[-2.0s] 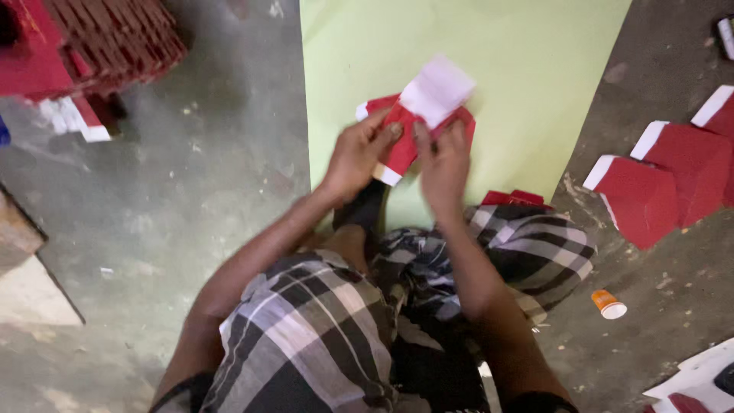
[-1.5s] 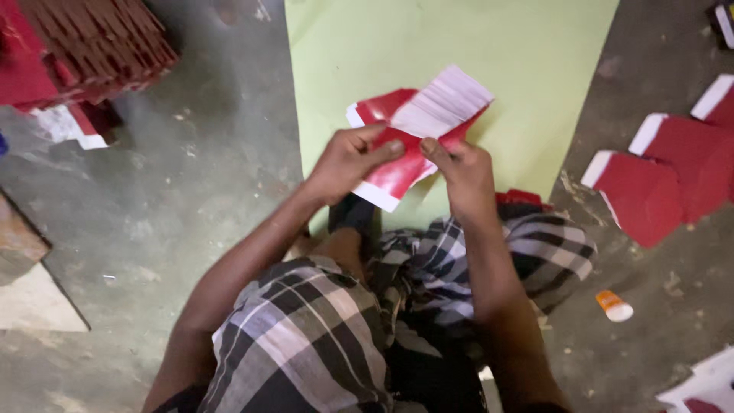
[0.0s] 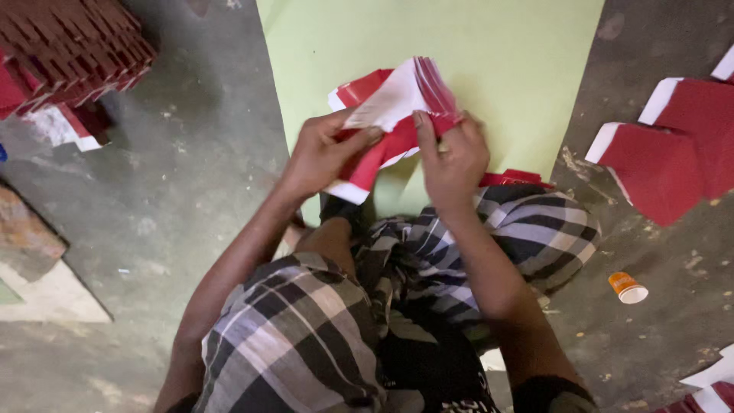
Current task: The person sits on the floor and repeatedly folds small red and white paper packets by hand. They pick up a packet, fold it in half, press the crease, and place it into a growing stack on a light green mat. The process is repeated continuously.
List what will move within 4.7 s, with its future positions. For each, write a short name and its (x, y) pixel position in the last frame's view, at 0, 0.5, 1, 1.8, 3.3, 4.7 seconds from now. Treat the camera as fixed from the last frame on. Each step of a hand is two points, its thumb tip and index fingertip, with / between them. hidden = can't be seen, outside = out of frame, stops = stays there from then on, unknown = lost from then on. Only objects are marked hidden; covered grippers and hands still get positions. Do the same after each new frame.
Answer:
stack of red and white paper packets: (392, 128) (390, 125) (349, 165) (323, 122) (345, 114) (345, 111)
fanned stack of red paper packets: (367, 92) (367, 92) (367, 92) (367, 92) (339, 99) (328, 96)
left hand: (372, 135)/(378, 116) (354, 136)/(364, 118) (336, 165)/(340, 158) (301, 133)/(307, 132) (350, 151)/(349, 99) (352, 147)/(348, 99)
right hand: (429, 113)/(432, 120) (410, 117)/(411, 123) (368, 178)/(387, 147) (425, 113)/(432, 102) (413, 82)/(409, 74) (406, 85)/(417, 70)

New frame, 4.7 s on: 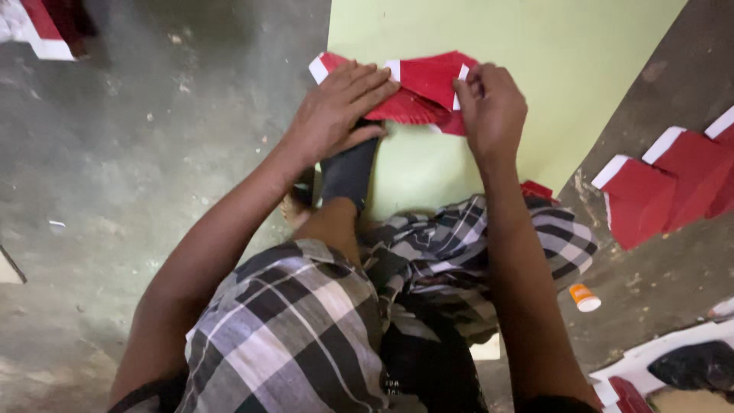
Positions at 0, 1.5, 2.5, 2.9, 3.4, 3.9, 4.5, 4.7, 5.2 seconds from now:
right hand: (450, 82)/(464, 70) (441, 87)/(453, 74) (426, 89)/(436, 66) (443, 77)/(456, 68) (449, 77)/(461, 68) (439, 78)/(443, 61) (427, 87)/(436, 66) (440, 69)/(446, 56) (433, 79)/(442, 54)

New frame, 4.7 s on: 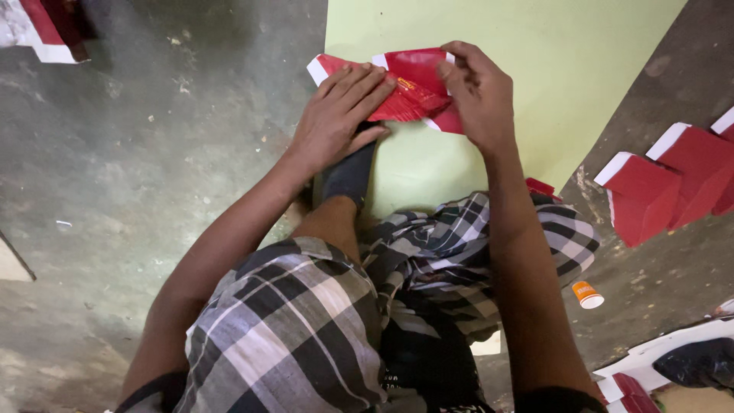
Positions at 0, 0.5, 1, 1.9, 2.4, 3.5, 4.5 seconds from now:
left hand: (388, 133)/(392, 78) (388, 133)/(388, 90) (380, 132)/(383, 88) (385, 129)/(386, 89) (380, 137)/(383, 78) (382, 135)/(382, 79) (383, 117)/(379, 46)
right hand: (438, 65)/(444, 52) (431, 75)/(440, 50) (434, 61)/(441, 45) (420, 81)/(431, 57) (441, 68)/(439, 57) (427, 69)/(443, 55) (423, 69)/(427, 61)

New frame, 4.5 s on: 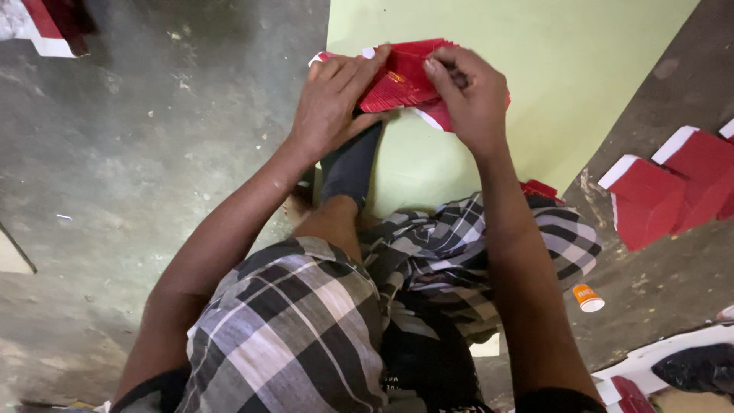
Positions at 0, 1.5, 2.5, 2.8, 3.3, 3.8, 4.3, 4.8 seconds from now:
left hand: (387, 116)/(384, 44) (366, 103)/(382, 76) (369, 103)/(377, 84) (359, 109)/(381, 77) (361, 107)/(382, 75) (361, 106)/(380, 74) (358, 106)/(378, 75) (357, 103)/(376, 69)
right hand: (428, 68)/(432, 61) (419, 78)/(437, 45) (418, 69)/(429, 41) (430, 71)/(442, 58) (419, 70)/(431, 54) (416, 72)/(429, 49) (419, 69)/(428, 53) (412, 63)/(425, 48)

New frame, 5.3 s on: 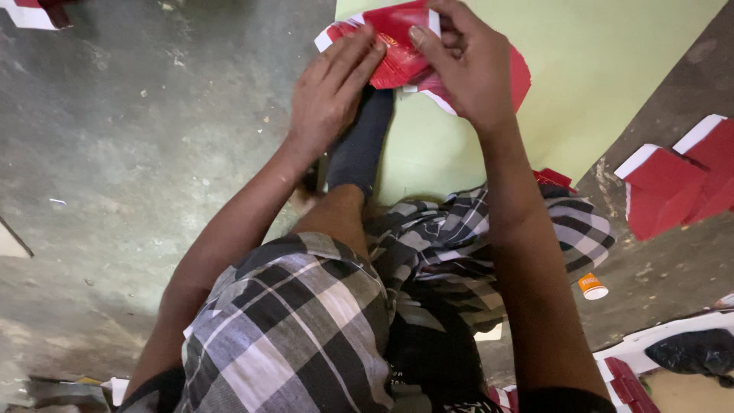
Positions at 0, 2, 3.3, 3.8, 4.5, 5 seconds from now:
stack of red and white paper packets: (381, 55) (376, 53) (369, 46) (376, 23) (368, 31) (375, 29)
fanned stack of red paper packets: (450, 62) (458, 77) (454, 70) (456, 62) (452, 57) (446, 53)
left hand: (360, 77)/(378, 43) (358, 78)/(362, 43) (353, 67)/(352, 43) (367, 49)/outside (388, 45)/outside (387, 54)/outside
right hand: (417, 37)/(429, 15) (403, 42)/(421, 39) (397, 28)/(418, 32) (405, 33)/(402, 8) (353, 103)/(357, 71) (409, 107)/(418, 46)

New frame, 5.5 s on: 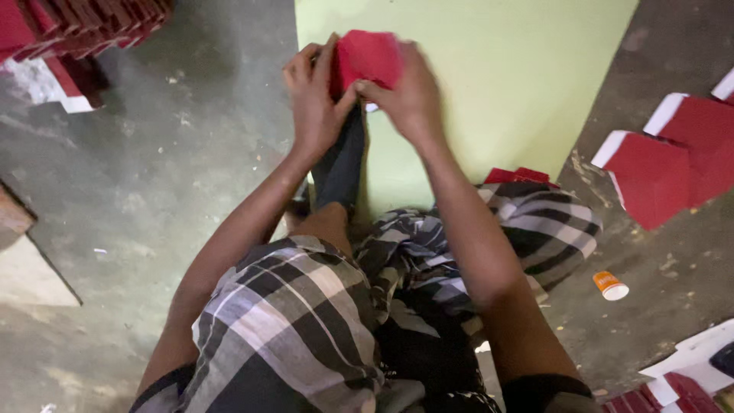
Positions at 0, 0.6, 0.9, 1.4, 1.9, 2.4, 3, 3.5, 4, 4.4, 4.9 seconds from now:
stack of red and white paper packets: (367, 62) (387, 91) (375, 73) (434, 129) (425, 116) (399, 89) (384, 88) (400, 88) (397, 90) (436, 101) (437, 81)
left hand: (360, 81)/(331, 35) (367, 113)/(380, 66) (371, 91)/(358, 59) (431, 129)/(432, 117) (410, 125)/(418, 114) (389, 123)/(392, 65) (382, 62)/(387, 51) (381, 68)/(387, 64) (395, 115)/(383, 65) (425, 113)/(414, 87) (446, 80)/(431, 75)
right hand: (383, 83)/(406, 50) (400, 117)/(426, 70) (425, 60)/(389, 19) (464, 109)/(492, 77) (468, 104)/(513, 64) (429, 122)/(463, 64) (387, 117)/(413, 64) (398, 118)/(437, 70) (451, 108)/(446, 43) (492, 66)/(450, 76) (552, 51)/(555, 25)

